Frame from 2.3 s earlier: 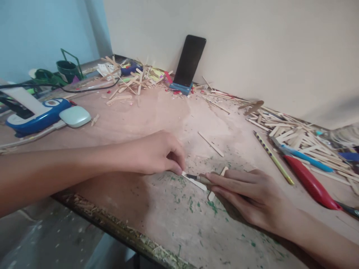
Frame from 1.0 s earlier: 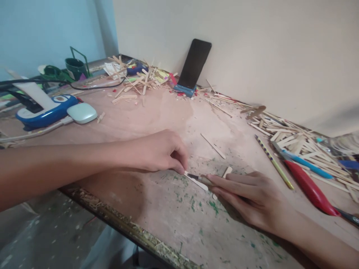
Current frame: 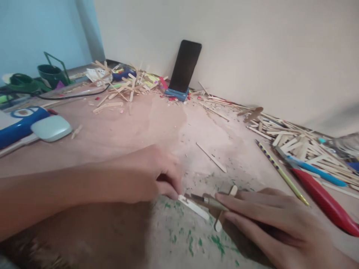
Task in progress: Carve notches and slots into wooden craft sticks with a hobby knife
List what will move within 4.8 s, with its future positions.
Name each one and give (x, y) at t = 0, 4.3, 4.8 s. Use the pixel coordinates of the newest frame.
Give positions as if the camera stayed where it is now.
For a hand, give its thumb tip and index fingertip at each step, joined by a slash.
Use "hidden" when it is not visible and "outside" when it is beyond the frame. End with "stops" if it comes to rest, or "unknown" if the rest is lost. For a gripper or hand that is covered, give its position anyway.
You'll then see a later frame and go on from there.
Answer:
slotted wooden craft stick: (194, 207) hidden (166, 139)
left hand: (175, 192)/(178, 203) (206, 147)/(163, 149) (185, 205)/(157, 196)

